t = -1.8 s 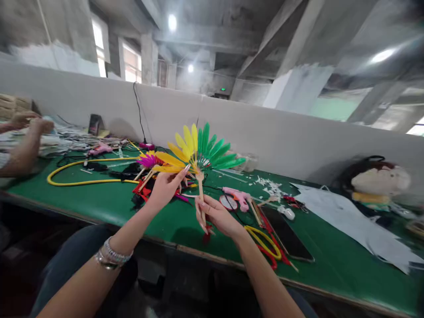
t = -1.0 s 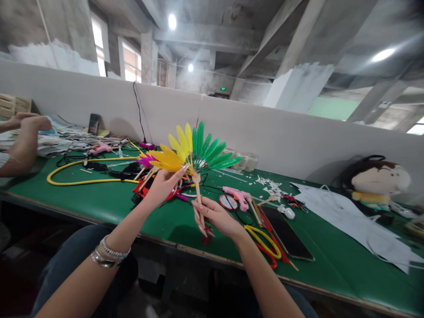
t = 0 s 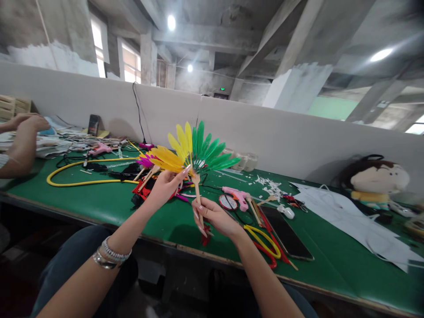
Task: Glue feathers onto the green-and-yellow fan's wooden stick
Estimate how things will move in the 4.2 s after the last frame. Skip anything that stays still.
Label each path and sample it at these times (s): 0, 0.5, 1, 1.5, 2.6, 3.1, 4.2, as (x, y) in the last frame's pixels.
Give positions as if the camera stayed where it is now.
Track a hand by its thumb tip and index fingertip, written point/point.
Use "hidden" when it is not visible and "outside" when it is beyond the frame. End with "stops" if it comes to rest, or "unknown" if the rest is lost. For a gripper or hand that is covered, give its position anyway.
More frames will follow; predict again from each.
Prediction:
green-and-yellow feather fan with wooden handle: (194, 170) (189, 171) (202, 180) (185, 166) (201, 181) (190, 184) (191, 191)
pink hot glue gun: (237, 195) (237, 195) (237, 195) (237, 195) (237, 195) (237, 195) (237, 168)
left hand: (188, 170)/(184, 182) (201, 185)/(203, 191) (210, 200)/(208, 209) (194, 181)/(196, 184) (196, 201)/(198, 208) (194, 199)/(186, 203) (190, 205)/(187, 208)
right hand: (197, 205)/(196, 210) (206, 190)/(207, 198) (206, 189)/(205, 190) (216, 190)/(218, 197) (241, 194)/(243, 199) (249, 190)/(255, 193) (235, 179)/(242, 185)

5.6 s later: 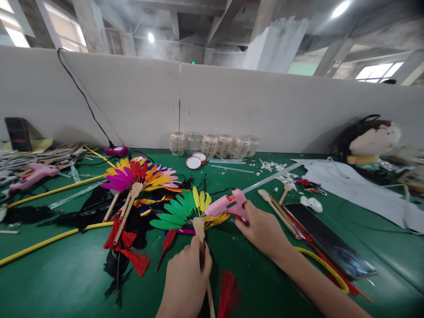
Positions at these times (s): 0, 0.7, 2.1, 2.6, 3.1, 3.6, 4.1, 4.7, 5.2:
pink hot glue gun: (230, 204) (229, 206) (231, 208) (226, 207) (222, 209) (223, 223) (258, 185) (250, 187) (261, 195)
right hand: (237, 216)/(239, 211) (235, 215)/(242, 213) (243, 212)/(244, 212) (234, 215)/(237, 214) (235, 216)/(235, 217) (236, 222)/(236, 222) (252, 192)/(265, 198) (245, 188)/(247, 180) (224, 192)/(225, 192)

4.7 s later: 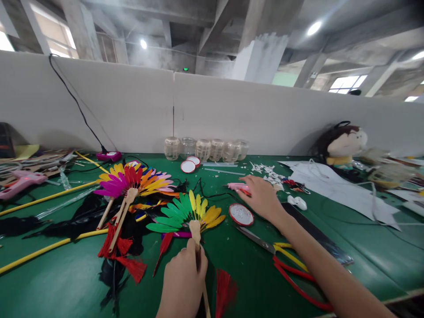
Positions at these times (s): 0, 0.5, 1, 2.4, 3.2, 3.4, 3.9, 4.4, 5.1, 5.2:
pink hot glue gun: (241, 188) (248, 195) stops
left hand: (199, 250)/(198, 255) (200, 251)/(198, 257) (201, 251)/(198, 255) (218, 286)/(212, 312) (220, 295)/(208, 295) (222, 290)/(208, 291) (218, 279)/(209, 288) (219, 275)/(209, 287) (214, 272)/(208, 285) (215, 271)/(209, 285)
right hand: (237, 189)/(239, 181) (219, 194)/(219, 194) (241, 204)/(236, 207) (245, 204)/(250, 210) (244, 214)/(242, 209) (241, 210)/(243, 215) (240, 210)/(240, 214) (238, 211)/(245, 217) stops

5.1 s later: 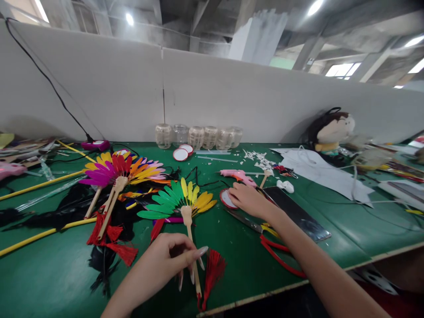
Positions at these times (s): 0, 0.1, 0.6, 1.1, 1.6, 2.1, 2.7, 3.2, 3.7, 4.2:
left hand: (203, 251)/(198, 263) (204, 250)/(199, 262) (204, 248)/(197, 264) (203, 248)/(198, 263) (202, 248)/(195, 263) (203, 247)/(195, 264) (204, 248)/(197, 264) (202, 249)/(196, 265) (203, 247)/(196, 263) (206, 246)/(187, 267)
right hand: (230, 195)/(233, 200) (231, 195)/(234, 201) (232, 190)/(232, 194) (230, 193)/(228, 193) (233, 192)/(232, 193) (231, 192)/(234, 196) (230, 189)/(233, 197) (230, 195)/(231, 200) (229, 191)/(233, 199) (206, 195)/(209, 201)

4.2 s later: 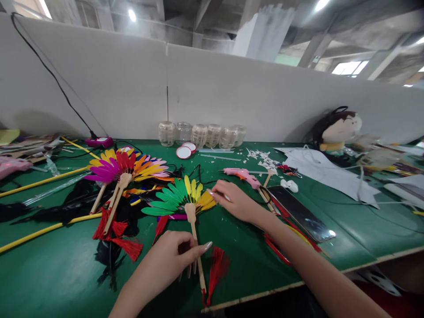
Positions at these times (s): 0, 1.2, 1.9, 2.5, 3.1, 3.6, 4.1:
left hand: (211, 244)/(192, 263) (204, 238)/(191, 262) stops
right hand: (211, 193)/(213, 199) (182, 200)/(193, 199) (197, 185)/(205, 189) (229, 194)/(235, 201) (234, 195)/(235, 199) (233, 194)/(234, 201) (218, 189)/(221, 195)

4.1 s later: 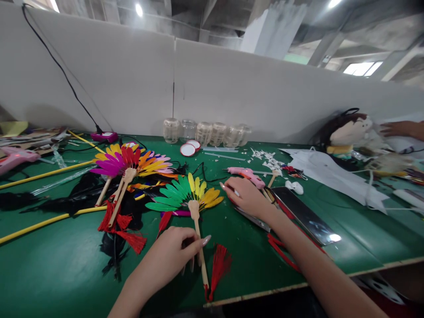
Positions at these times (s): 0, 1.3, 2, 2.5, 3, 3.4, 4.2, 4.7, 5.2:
right hand: (223, 187)/(225, 193) (194, 198)/(202, 201) (196, 193)/(203, 196) (233, 189)/(241, 196) (241, 195)/(238, 199) (238, 195)/(237, 198) (237, 187)/(240, 195) (206, 190)/(207, 195) (189, 202)/(185, 202)

